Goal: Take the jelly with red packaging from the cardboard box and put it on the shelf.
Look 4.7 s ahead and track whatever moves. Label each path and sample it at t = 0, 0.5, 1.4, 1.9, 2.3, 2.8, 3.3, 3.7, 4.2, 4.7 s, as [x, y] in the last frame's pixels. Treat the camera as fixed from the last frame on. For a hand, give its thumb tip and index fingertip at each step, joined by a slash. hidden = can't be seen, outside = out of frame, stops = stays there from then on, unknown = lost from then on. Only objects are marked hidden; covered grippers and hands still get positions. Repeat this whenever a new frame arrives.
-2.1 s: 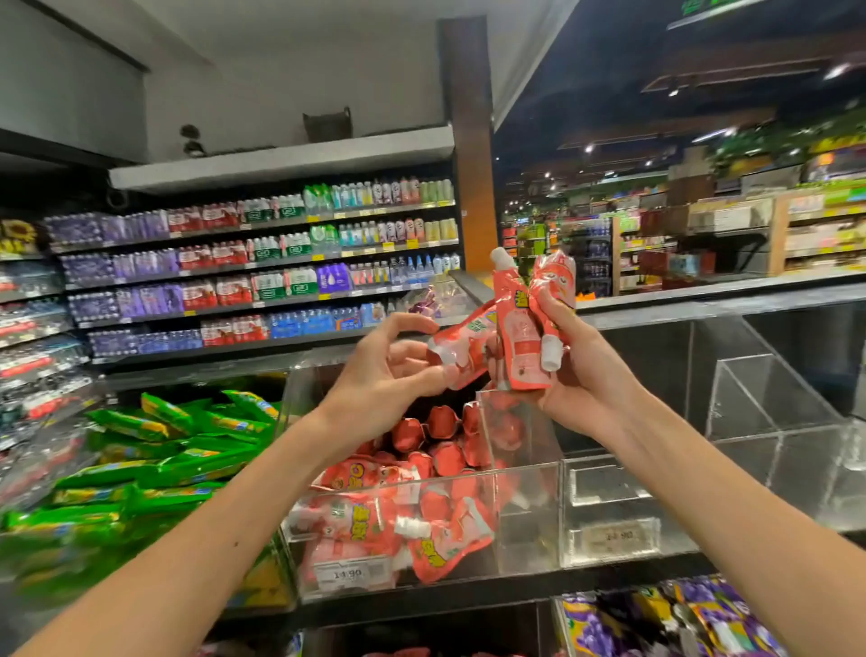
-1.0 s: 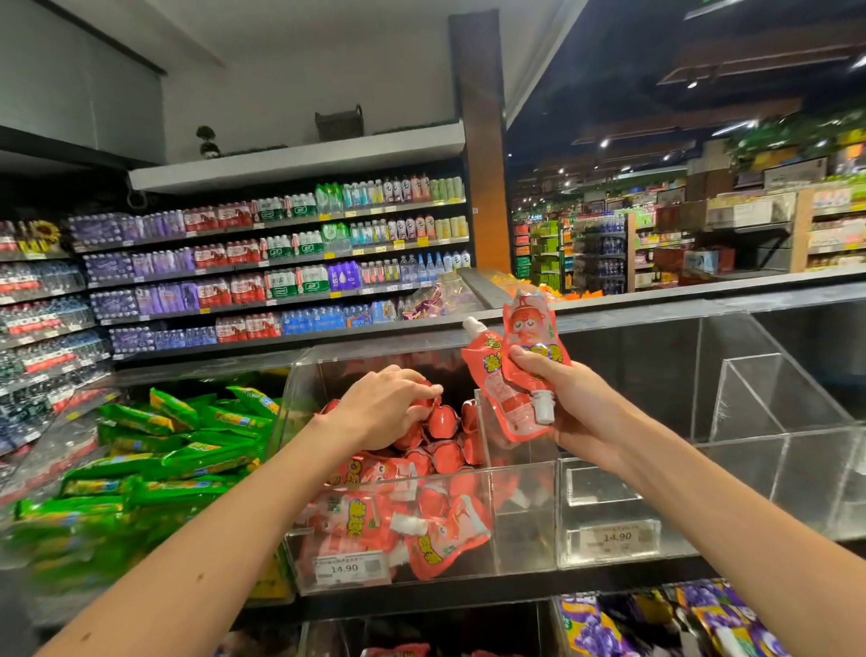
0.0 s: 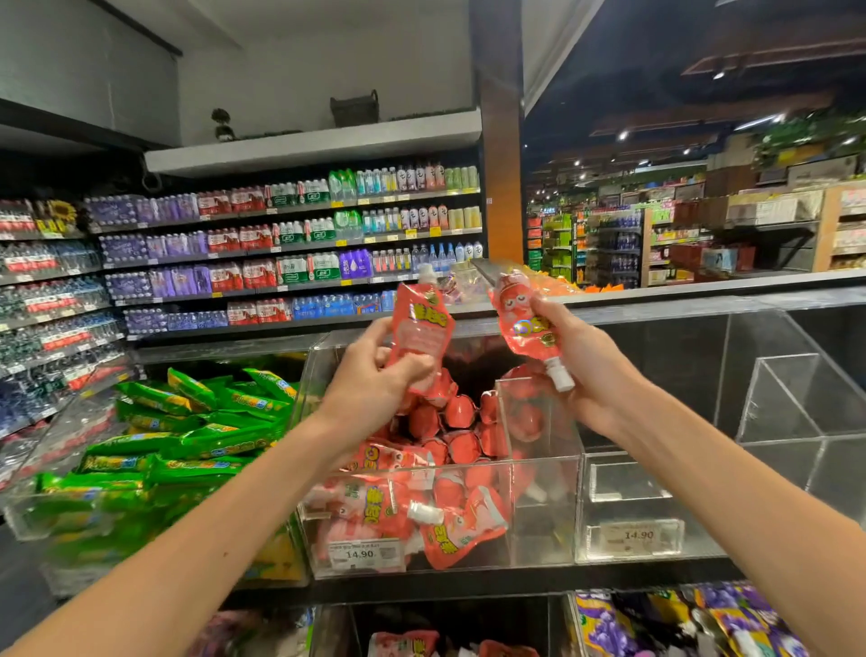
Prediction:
red jelly pouch: [421, 328] [382, 348] [388, 380] [416, 424] [435, 383] [431, 434] [447, 493] [442, 495] hidden hidden
red jelly pouch: [526, 321] [484, 334] [475, 382] hidden hidden hidden hidden hidden hidden hidden
left hand: [431, 358]/[426, 327] [387, 361]/[375, 330] [385, 392]/[379, 364] [413, 413]/[412, 405] [439, 402]/[425, 379] [429, 424]/[429, 416] [421, 459]/[425, 459] [441, 430]/[437, 428] outside unknown
right hand: [523, 297]/[508, 327] [480, 351]/[482, 301] [483, 374]/[482, 374] [430, 435]/[426, 394] [426, 361]/[457, 285] [458, 431]/[427, 414] [456, 444]/[470, 447] [473, 443]/[462, 428] outside unknown

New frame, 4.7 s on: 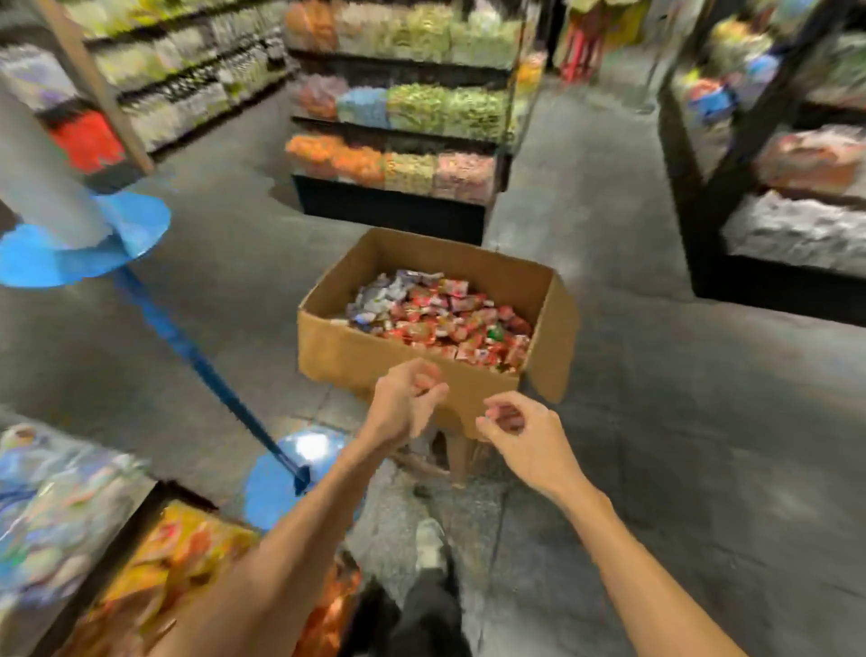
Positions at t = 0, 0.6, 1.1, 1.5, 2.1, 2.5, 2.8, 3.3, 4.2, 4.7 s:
red jelly pouch: hidden hidden hidden hidden [431, 326] [438, 321] [436, 306] [441, 227] [178, 528] hidden
red jelly pouch: hidden hidden hidden hidden hidden hidden [423, 319] [423, 244] hidden hidden
red jelly pouch: hidden hidden hidden hidden hidden [457, 295] [463, 271] [457, 174] [143, 348] hidden
red jelly pouch: hidden hidden hidden hidden hidden hidden [473, 296] [476, 192] [246, 352] hidden
left hand: [445, 394]/[442, 385] [462, 332]/[450, 332] [422, 340]/[420, 294] [413, 331]/[415, 305] [426, 312]/[416, 318] [430, 302]/[434, 310] [426, 289]/[431, 299] [435, 209]/[438, 222] outside/[77, 495] unknown
right hand: [475, 418]/[478, 409] [494, 336]/[497, 335] [474, 323]/[483, 301] [480, 324]/[481, 294] [456, 320]/[456, 284] [464, 310]/[461, 290] [460, 284]/[461, 281] [473, 164]/[451, 186] [183, 300]/[88, 378] unknown

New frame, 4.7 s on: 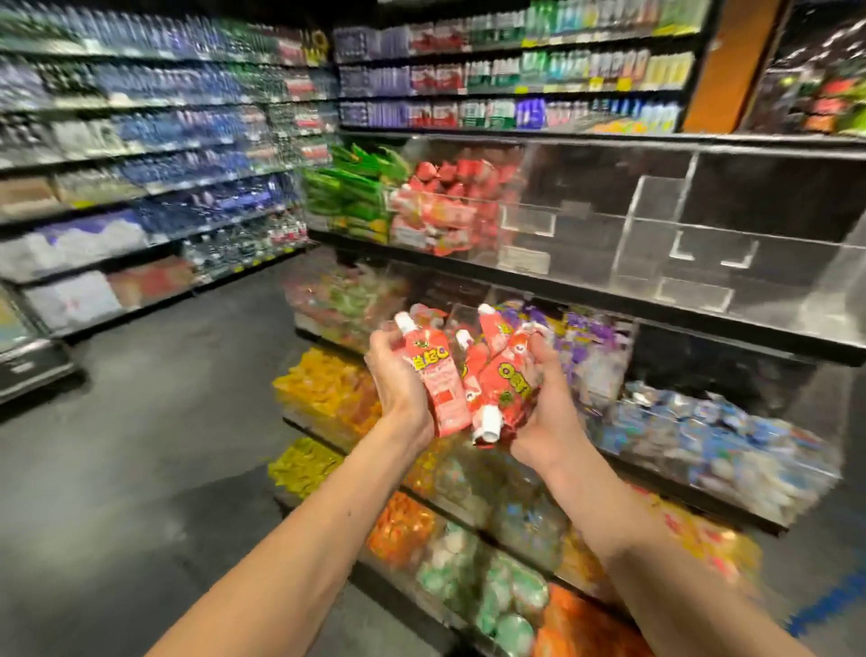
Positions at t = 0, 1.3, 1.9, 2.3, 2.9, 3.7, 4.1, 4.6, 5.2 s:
red jelly pouch: [436, 377] [429, 164] [442, 191] [436, 184] stops
red jelly pouch: [476, 373] hidden hidden [437, 130] [420, 136] [418, 166] [421, 159] hidden hidden
red jelly pouch: [497, 333] [491, 96] [471, 109] [446, 109] [440, 111] [446, 115] [448, 125] [441, 129] [459, 132]
red jelly pouch: [509, 383] [493, 126] [470, 138] [450, 139] [441, 142] [444, 147] [444, 158] [430, 165] [399, 109]
left hand: [409, 326]/[424, 332] [422, 175]/[427, 158] [443, 191]/[453, 193] [440, 122]/[446, 142] [422, 159]/[433, 137] [419, 164]/[415, 155] [422, 154]/[420, 142] [430, 140]/[436, 130] [405, 119]/[401, 95]
right hand: [528, 336]/[485, 340] [497, 83]/[505, 88] [478, 108]/[471, 112] [459, 107]/[443, 112] [442, 109]/[442, 118] [454, 121]/[442, 125] [444, 131]/[448, 136] [427, 138]/[435, 138] [454, 146]/[461, 136]

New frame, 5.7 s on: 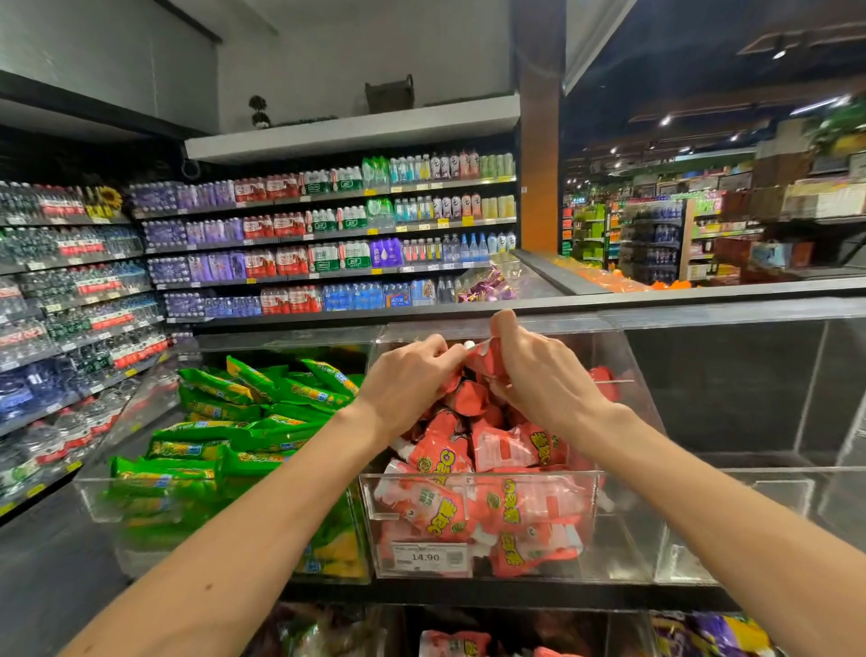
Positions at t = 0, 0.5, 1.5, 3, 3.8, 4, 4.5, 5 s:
red jelly pouch: [492, 360] [494, 344] [524, 356] hidden hidden hidden hidden hidden
left hand: [430, 375]/[462, 344] [464, 387]/[462, 342] [461, 377]/[454, 341] unknown
right hand: [495, 366]/[496, 333] [493, 362]/[500, 319] [512, 374]/[520, 340] unknown

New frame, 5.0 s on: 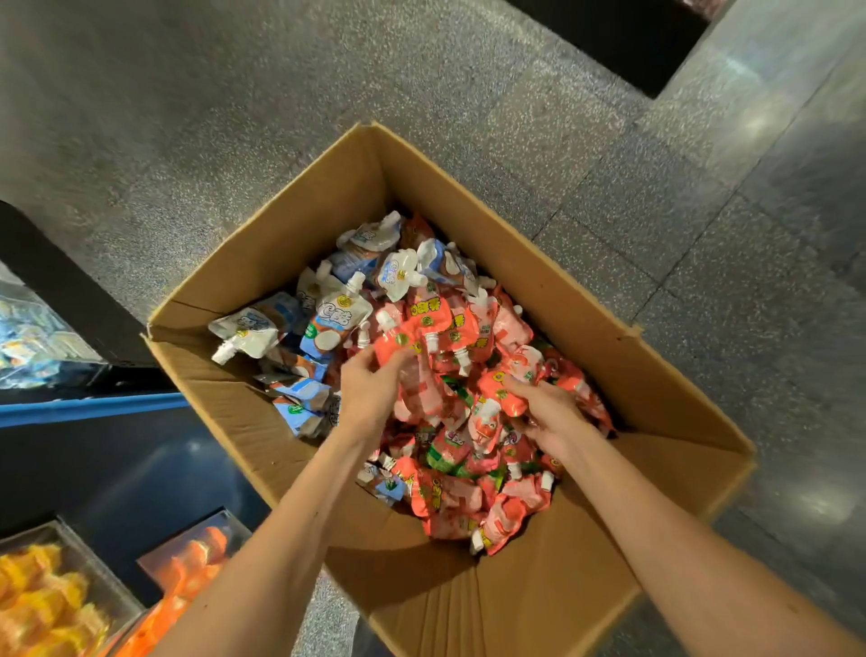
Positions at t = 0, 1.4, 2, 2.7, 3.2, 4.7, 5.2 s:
red jelly pouch: [409, 366] [434, 403] outside hidden hidden hidden hidden
red jelly pouch: hidden [520, 370] outside hidden hidden hidden hidden
red jelly pouch: [509, 383] [510, 420] outside hidden hidden hidden hidden
left hand: [408, 351]/[406, 366] [441, 393]/[433, 416] outside unknown
right hand: [498, 380]/[507, 385] [500, 419]/[509, 417] outside unknown

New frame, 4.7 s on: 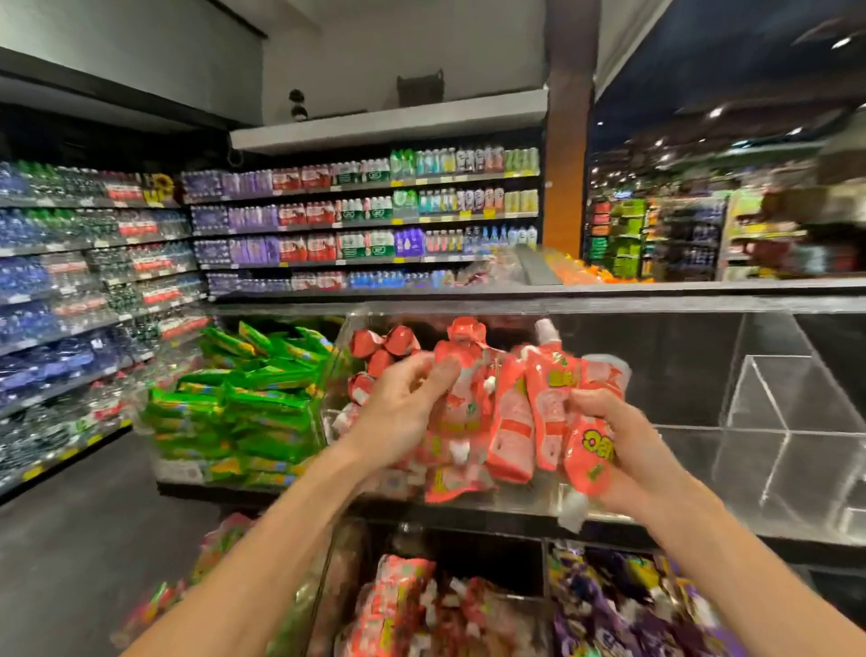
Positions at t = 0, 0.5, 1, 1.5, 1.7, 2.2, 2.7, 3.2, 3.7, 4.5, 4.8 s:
red jelly pouch: [461, 375] [504, 317] [509, 327] [461, 327] [461, 327] [461, 327] [461, 327] [461, 327] hidden hidden hidden
red jelly pouch: [513, 417] [571, 364] [544, 363] [521, 353] [478, 348] [404, 313] [433, 326] [435, 313] [450, 321] [422, 335] hidden
red jelly pouch: [551, 396] [621, 348] [587, 345] [565, 338] [522, 333] [511, 329] [526, 335] [535, 333] [530, 337] [496, 325] [432, 318]
red jelly pouch: [593, 433] [656, 388] [618, 383] [588, 372] [539, 370] [529, 366] [545, 372] [552, 373] [549, 378] [516, 363] [475, 361]
left hand: [463, 357]/[461, 383] [509, 320]/[506, 309] [522, 329]/[517, 321] [491, 390]/[506, 354] [500, 380]/[479, 343] [411, 326]/[416, 295] [436, 323]/[455, 299] [441, 317]/[454, 300] [445, 322]/[462, 306] [444, 299]/[460, 284] [445, 330]/[456, 294]
right hand: [575, 398]/[536, 386] [640, 359]/[607, 342] [599, 359]/[571, 346] [570, 332]/[547, 330] [522, 334]/[496, 330] [516, 331]/[486, 333] [530, 334]/[502, 337] [537, 334]/[511, 338] [531, 341]/[507, 344] [493, 329]/[483, 334] [438, 349]/[433, 338]

